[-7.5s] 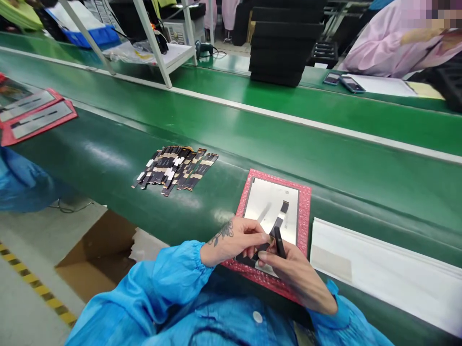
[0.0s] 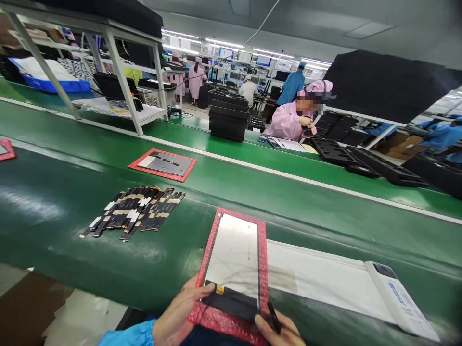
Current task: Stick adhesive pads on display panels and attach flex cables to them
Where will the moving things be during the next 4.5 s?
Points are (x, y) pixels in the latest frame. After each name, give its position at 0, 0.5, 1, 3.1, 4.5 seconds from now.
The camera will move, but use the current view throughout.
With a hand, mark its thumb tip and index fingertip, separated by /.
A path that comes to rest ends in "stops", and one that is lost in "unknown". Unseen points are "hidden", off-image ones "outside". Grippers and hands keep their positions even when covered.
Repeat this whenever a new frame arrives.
black tweezers: (274, 318) (334, 293) (332, 300) (306, 303) (296, 316)
gray adhesive pad: (282, 280) (282, 280) (282, 280) (259, 290) (240, 296)
white backing sheet: (321, 280) (321, 280) (321, 280) (85, 336) hidden
left hand: (217, 281)/(222, 266) (198, 267)/(197, 275) (298, 273)/(305, 272) (137, 310)/(116, 332) (228, 289)/(222, 270)
right hand: (258, 311)/(264, 322) (325, 285)/(316, 284) (316, 290)/(321, 293) (290, 300)/(297, 299) (279, 308)/(285, 311)

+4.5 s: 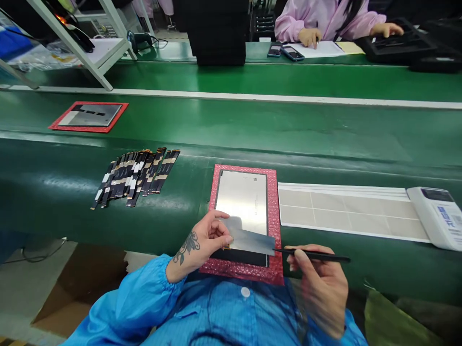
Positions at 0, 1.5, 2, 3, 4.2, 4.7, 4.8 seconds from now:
black tweezers: (314, 255) (299, 269) (298, 268) (298, 268) hidden hidden hidden
gray adhesive pad: (251, 241) (251, 251) (250, 251) (250, 251) (250, 242) stops
left hand: (236, 238)/(230, 221) (230, 248)/(232, 235) (228, 250)/(233, 236) (225, 254)/(229, 240) (248, 274)/(244, 235) (177, 205)/(179, 195) (155, 189)/(156, 184)
right hand: (293, 250)/(300, 250) (282, 262)/(282, 261) stops

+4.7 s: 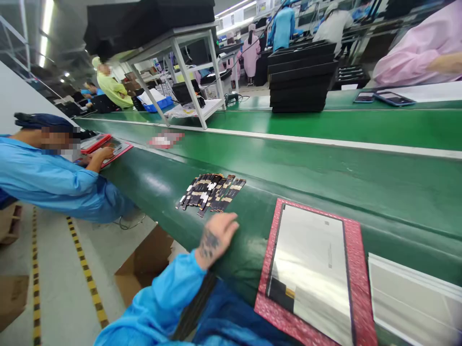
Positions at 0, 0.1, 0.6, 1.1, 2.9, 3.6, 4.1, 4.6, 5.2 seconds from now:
black flex cable: hidden hidden hidden (207, 206) (314, 254) (320, 261) (309, 257) stops
left hand: (236, 230)/(239, 221) (220, 208)/(222, 204) (213, 202)/(210, 207) (209, 200)/(205, 208) (313, 287)/(300, 291) (285, 302)/(292, 297) (283, 303)/(291, 301) (282, 303)/(290, 301) (283, 307)/(291, 303)

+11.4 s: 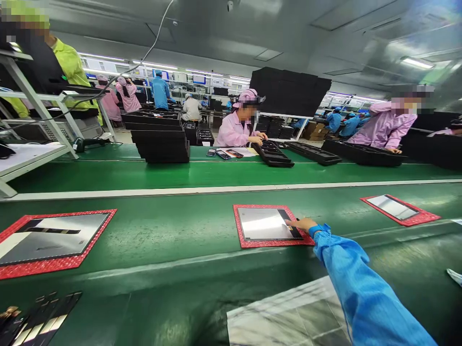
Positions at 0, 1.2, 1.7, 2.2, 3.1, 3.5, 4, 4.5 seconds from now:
black tweezers: hidden hidden hidden outside (300, 334) outside outside outside
display panel on red bubble wrap: hidden (225, 286) outside outside outside stops
gray adhesive pad: hidden hidden outside outside outside (279, 333) outside outside

